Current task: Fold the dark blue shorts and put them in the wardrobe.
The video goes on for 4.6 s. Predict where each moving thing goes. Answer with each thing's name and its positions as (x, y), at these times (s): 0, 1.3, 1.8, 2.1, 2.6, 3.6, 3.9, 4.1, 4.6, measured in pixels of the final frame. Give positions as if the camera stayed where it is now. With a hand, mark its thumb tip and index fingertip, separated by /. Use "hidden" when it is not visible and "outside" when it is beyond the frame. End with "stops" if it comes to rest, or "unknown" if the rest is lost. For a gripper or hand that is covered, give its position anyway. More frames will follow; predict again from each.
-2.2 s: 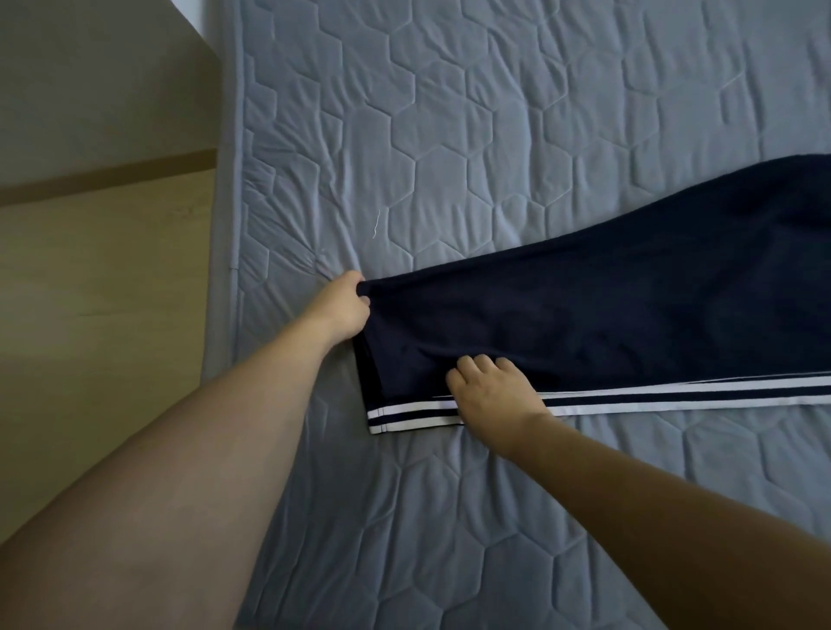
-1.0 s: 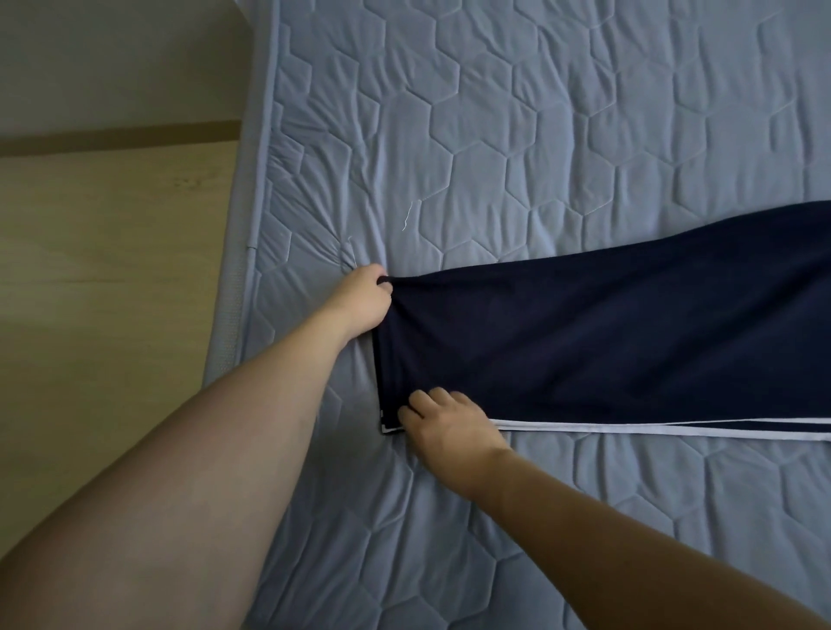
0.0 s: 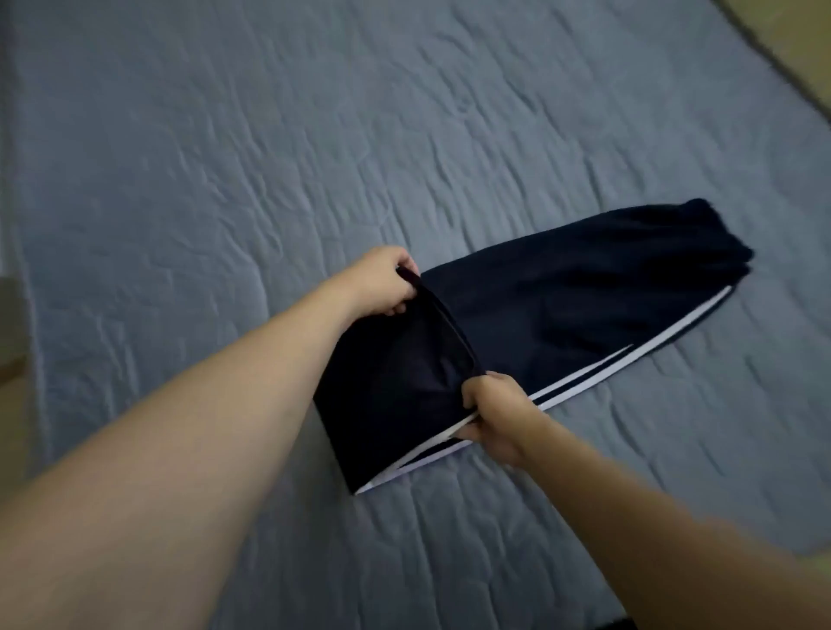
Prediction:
dark blue shorts with white stripes: (532, 325) (537, 330) (343, 446) (393, 411) (411, 421) hidden hidden hidden hidden
left hand: (406, 292)/(417, 285) (388, 340)/(384, 342) (178, 445)/(173, 425) (372, 327)/(366, 321) (400, 360)/(371, 370) unknown
right hand: (467, 410)/(456, 394) (411, 444)/(406, 450) (259, 561)/(222, 578) (471, 440)/(433, 444) (430, 411)/(433, 415) unknown

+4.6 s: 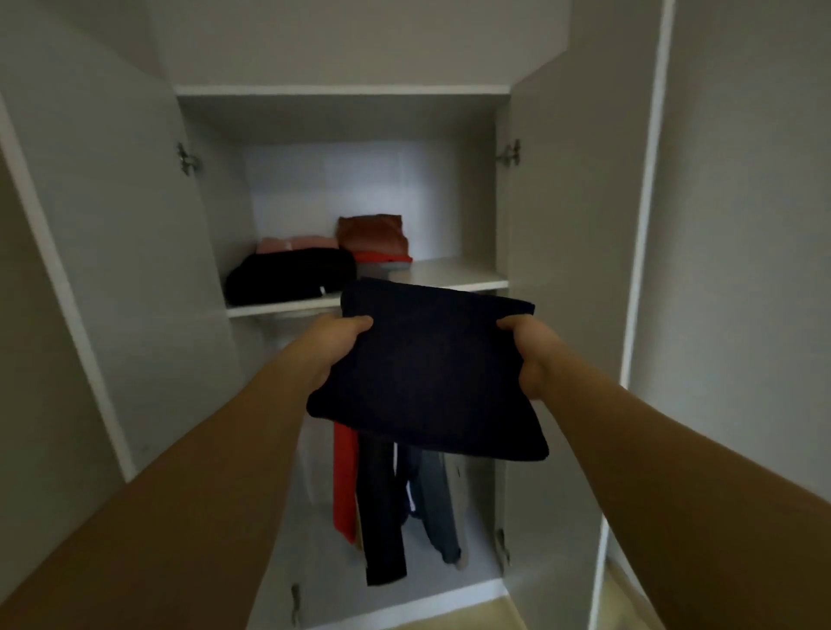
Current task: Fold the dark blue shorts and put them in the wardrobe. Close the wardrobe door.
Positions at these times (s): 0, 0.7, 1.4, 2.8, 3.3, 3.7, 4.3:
dark blue shorts with white stripes: (431, 368) (350, 223) (391, 281) (409, 248) stops
white left wardrobe door: (123, 299) (123, 299) hidden (146, 296) (160, 305) (219, 305) (297, 259)
left hand: (373, 319)/(368, 329) (310, 201)/(303, 208) (374, 237)/(371, 235) (204, 275)/(173, 256) (82, 296)/(71, 300) (209, 279)/(199, 294) (373, 251)/(316, 228)
right hand: (496, 329)/(480, 335) (373, 193)/(365, 201) (408, 259)/(417, 259) (258, 238)/(247, 219) (135, 218)/(52, 184) (194, 199)/(168, 199) (359, 207)/(348, 186)

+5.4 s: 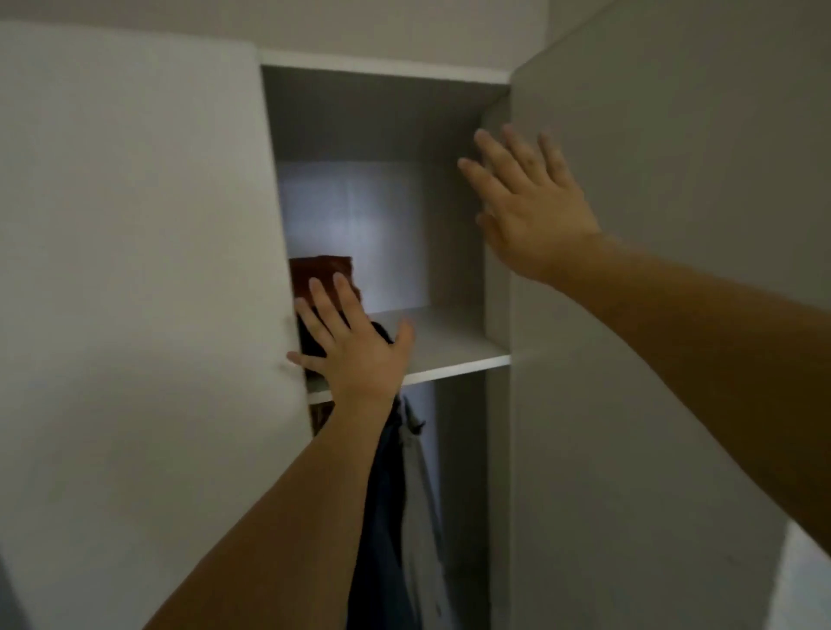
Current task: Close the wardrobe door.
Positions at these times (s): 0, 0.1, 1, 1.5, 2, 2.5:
white right wardrobe door: (662, 364) (662, 364) (608, 365) (451, 377) (449, 355) (432, 353)
left hand: (405, 319)/(336, 278) (494, 331)/(426, 282) (717, 454)/(659, 378) (377, 410)/(342, 365) (345, 395)/(322, 344) (343, 393)/(314, 333)
right hand: (485, 209)/(469, 154) (577, 181)/(567, 114) (732, 162)/(721, 168) (407, 311)/(390, 255) (366, 371)/(362, 282) (356, 361)/(350, 282)

